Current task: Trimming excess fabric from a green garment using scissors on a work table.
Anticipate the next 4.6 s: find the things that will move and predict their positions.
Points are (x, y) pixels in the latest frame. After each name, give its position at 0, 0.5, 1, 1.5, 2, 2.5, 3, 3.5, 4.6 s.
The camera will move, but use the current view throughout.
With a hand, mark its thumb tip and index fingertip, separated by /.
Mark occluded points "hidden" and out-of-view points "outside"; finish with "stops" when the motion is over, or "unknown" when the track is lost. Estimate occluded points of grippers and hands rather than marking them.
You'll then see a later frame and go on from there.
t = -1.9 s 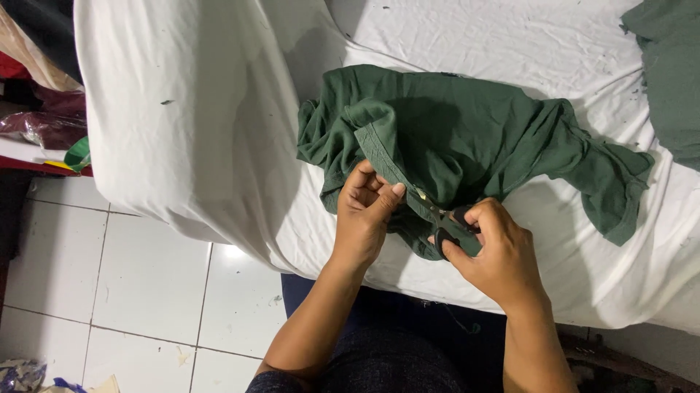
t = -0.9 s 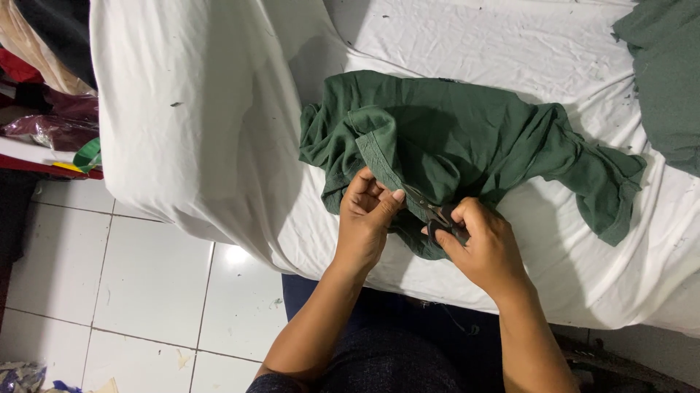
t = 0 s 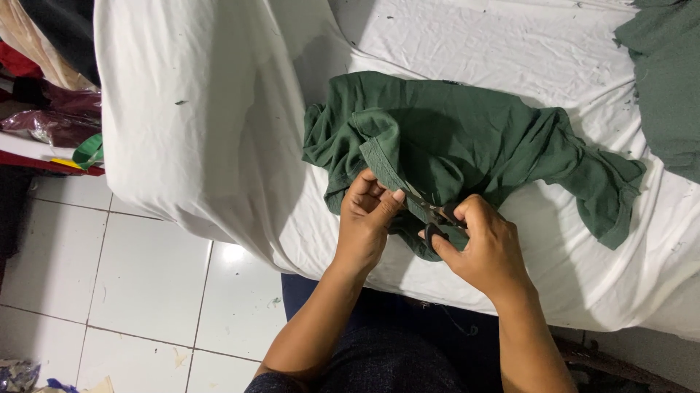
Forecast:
dark green garment: (456, 148) (456, 148) (455, 150) (454, 150) (454, 150) (455, 151) (456, 150) (456, 151) (441, 150)
black-handled scissors: (435, 215) (438, 215) (436, 217) (433, 215) (432, 216) (461, 200) (457, 192) (440, 199) (429, 220)
left hand: (401, 192)/(391, 172) (399, 193)/(390, 174) (392, 182)/(388, 169) (394, 190)/(388, 177) (394, 191)/(388, 178) (399, 197)/(391, 181) (404, 207)/(382, 172) (385, 188)/(356, 150) (367, 186)/(360, 166)
right hand: (430, 237)/(458, 221) (434, 232)/(457, 225) (431, 240)/(460, 226) (429, 238)/(457, 222) (431, 235)/(456, 223) (443, 212)/(475, 216) (434, 201)/(464, 203) (424, 213)/(451, 212) (432, 239)/(449, 223)

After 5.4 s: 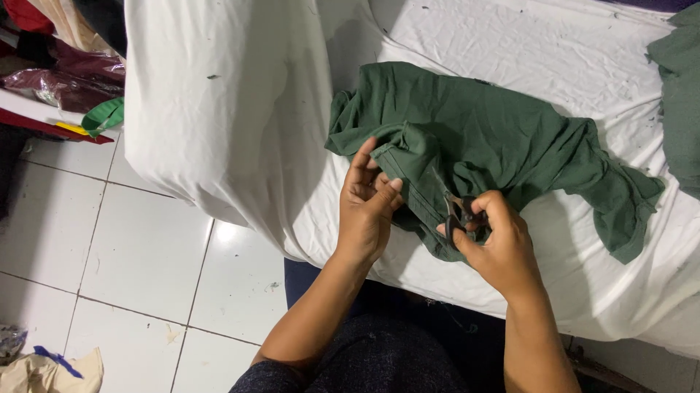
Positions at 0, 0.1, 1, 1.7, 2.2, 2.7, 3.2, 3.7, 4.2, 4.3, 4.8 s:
black-handled scissors: (455, 207) (455, 206) (446, 215) (442, 211) (443, 212) (442, 217) (444, 213) (446, 213) (442, 218) (441, 217) (438, 213)
left hand: (399, 182)/(371, 143) (401, 185)/(369, 144) (403, 181)/(379, 152) (403, 181)/(383, 153) (403, 183)/(382, 154) (400, 180)/(383, 152) (404, 182)/(384, 154) (405, 181)/(384, 152) (396, 179)/(386, 159) stops
right hand: (451, 228)/(471, 215) (452, 229)/(471, 218) (442, 234)/(467, 218) (438, 230)/(464, 217) (439, 230)/(462, 220) (440, 238)/(470, 221) (441, 233)/(468, 217) (446, 229)/(467, 218) (440, 240)/(471, 222) stops

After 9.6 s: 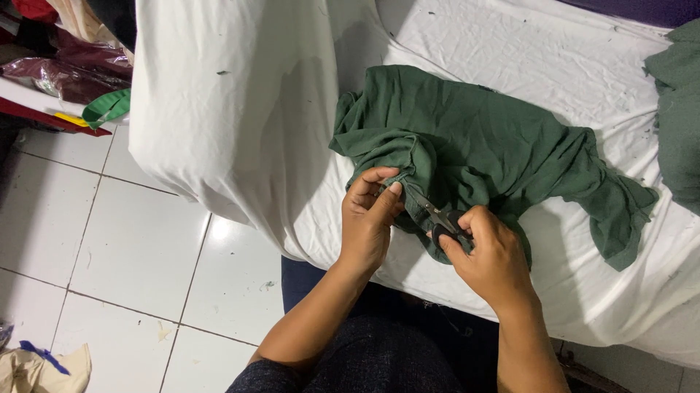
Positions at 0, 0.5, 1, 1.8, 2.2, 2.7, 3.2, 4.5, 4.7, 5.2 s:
left hand: (397, 184)/(394, 171) (400, 187)/(393, 174) (402, 189)/(395, 176) (404, 190)/(397, 178) (399, 190)/(394, 177) (402, 191)/(397, 182) (402, 191)/(394, 178) (408, 197)/(404, 184) stops

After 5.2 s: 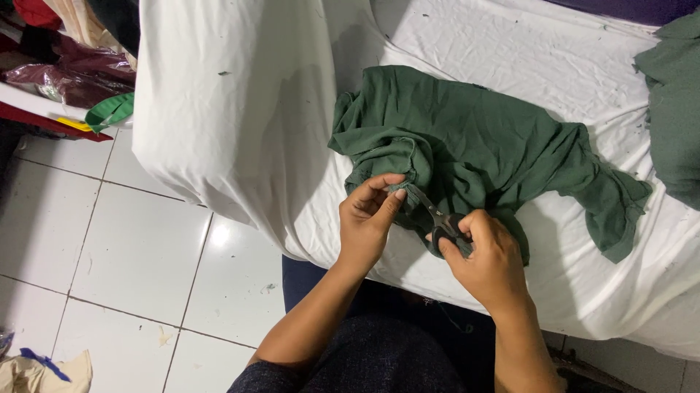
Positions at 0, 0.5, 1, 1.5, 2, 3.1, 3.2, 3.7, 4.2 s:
black-handled scissors: (440, 221) (448, 215) (480, 203) (445, 195) (450, 213) (439, 228) stops
right hand: (440, 241)/(463, 231) (438, 231)/(468, 223) (449, 210)/(478, 202) (431, 206)/(461, 207) (432, 217)/(464, 222) (437, 242)/(458, 240) stops

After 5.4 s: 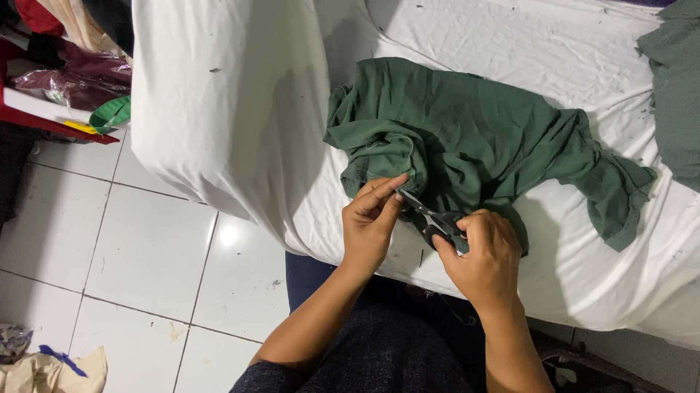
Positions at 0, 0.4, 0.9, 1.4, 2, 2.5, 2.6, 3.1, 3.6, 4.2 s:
black-handled scissors: (434, 219) (443, 217) (433, 219) (439, 215) (449, 205) (430, 197) (434, 198) (425, 232) (424, 233) (428, 238)
left hand: (401, 194)/(401, 172) (400, 193)/(399, 172) (400, 192)/(400, 175) (399, 192)/(399, 176) (404, 199)/(400, 192) (406, 206)/(407, 198) stops
right hand: (434, 230)/(462, 228) (442, 227)/(465, 227) (432, 238)/(457, 228) (438, 232)/(459, 230) (429, 223)/(458, 223) (413, 211)/(442, 212) (415, 214)/(443, 215) (424, 253)/(449, 247) (419, 255)/(443, 250) (419, 253)/(442, 253)

